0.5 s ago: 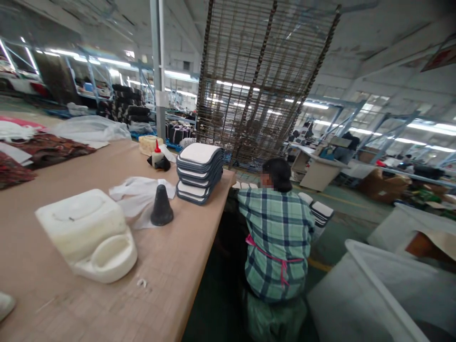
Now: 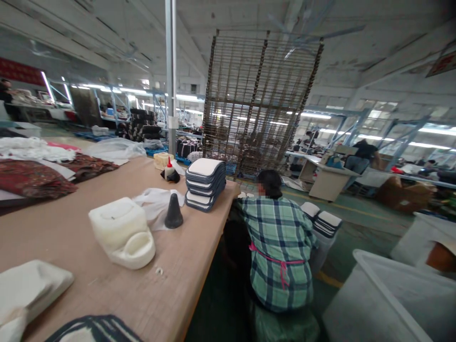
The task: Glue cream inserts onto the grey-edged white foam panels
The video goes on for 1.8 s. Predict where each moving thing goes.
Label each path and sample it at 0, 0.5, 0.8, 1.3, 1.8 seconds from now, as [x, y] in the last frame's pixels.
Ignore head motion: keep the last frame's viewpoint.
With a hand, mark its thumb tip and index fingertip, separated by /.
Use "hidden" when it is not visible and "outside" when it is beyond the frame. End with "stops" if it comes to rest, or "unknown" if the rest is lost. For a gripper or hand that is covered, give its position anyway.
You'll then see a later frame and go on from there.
grey-edged white foam panel: [93, 332] outside outside outside outside

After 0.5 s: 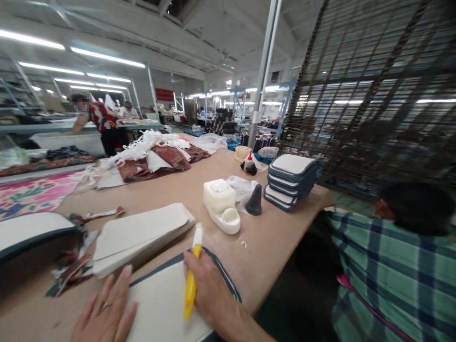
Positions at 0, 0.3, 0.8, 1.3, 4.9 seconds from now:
yellow-handled glue brush: [193, 271] [197, 273] outside [231, 334] [184, 257]
grey-edged white foam panel: [167, 304] [165, 318] [173, 305] [170, 296] outside
left hand: [134, 305]/[134, 272] [171, 293]/[172, 258] [157, 273]/[163, 246] outside/[159, 256] outside
right hand: [194, 269]/[184, 261] [194, 277]/[184, 256] outside outside [171, 274]/[167, 260]

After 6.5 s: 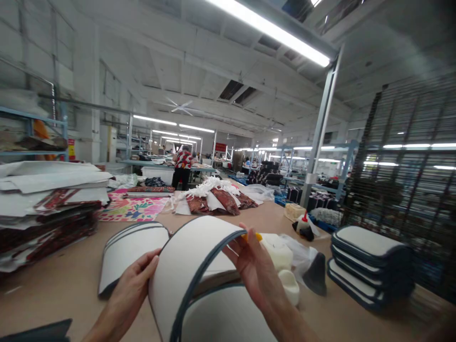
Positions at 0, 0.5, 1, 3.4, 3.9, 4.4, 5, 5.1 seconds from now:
yellow-handled glue brush: [254, 237] [233, 227] [251, 224] [316, 296] [327, 263] [258, 227] [215, 228] [206, 230]
grey-edged white foam panel: [191, 266] [181, 256] [194, 227] hidden [98, 261] stops
left hand: [166, 257]/[166, 250] [146, 275]/[144, 261] [97, 260]/[106, 241] unknown
right hand: [249, 231]/[242, 229] [216, 223]/[225, 210] [233, 226]/[246, 216] [308, 293]/[298, 287] [309, 259]/[309, 255] [249, 224]/[248, 224] [209, 226]/[211, 232] [200, 230]/[203, 235]

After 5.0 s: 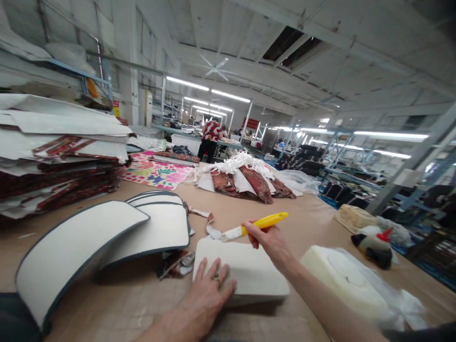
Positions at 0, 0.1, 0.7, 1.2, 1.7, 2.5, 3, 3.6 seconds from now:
yellow-handled glue brush: [253, 226] [238, 225] [231, 227] [278, 233] [242, 250] [342, 267] [303, 263] [319, 263]
left hand: [214, 305]/[235, 283] [218, 308]/[236, 284] [226, 308]/[236, 284] [214, 298]/[233, 281] [218, 244]/[221, 230] [223, 259]/[230, 241] [194, 266]/[205, 253] [196, 284]/[215, 244]
right hand: [244, 222]/[244, 229] [229, 223]/[231, 230] [223, 227]/[223, 232] [270, 230]/[272, 235] [234, 246]/[235, 254] [321, 266]/[317, 266] [288, 259]/[288, 264] [303, 262]/[303, 267]

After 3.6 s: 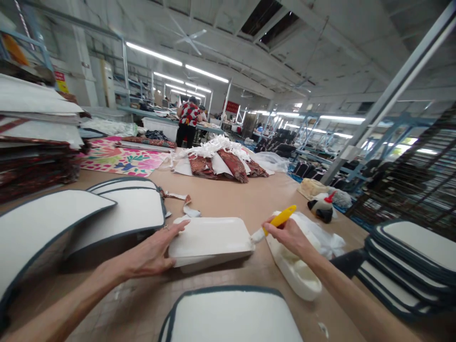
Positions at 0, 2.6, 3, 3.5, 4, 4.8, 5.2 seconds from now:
yellow-handled glue brush: [274, 223] [394, 335] outside outside outside [249, 236] [255, 227]
left hand: [169, 258]/[187, 221] outside outside/[205, 321] outside/[209, 313] [177, 329]/[198, 298] [172, 256]/[188, 230] [178, 254]/[188, 227]
right hand: [262, 225]/[262, 229] [357, 322]/[351, 322] outside outside outside [248, 251]/[237, 237] [250, 234]/[238, 229]

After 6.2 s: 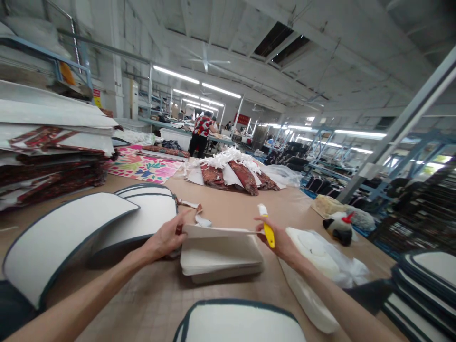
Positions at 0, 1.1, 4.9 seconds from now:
yellow-handled glue brush: [266, 226] outside outside
cream rounded insert sheet: [221, 231] outside outside
left hand: [187, 231]/[192, 208] outside/[180, 302] outside
right hand: [260, 234]/[255, 219] outside/[371, 316] outside

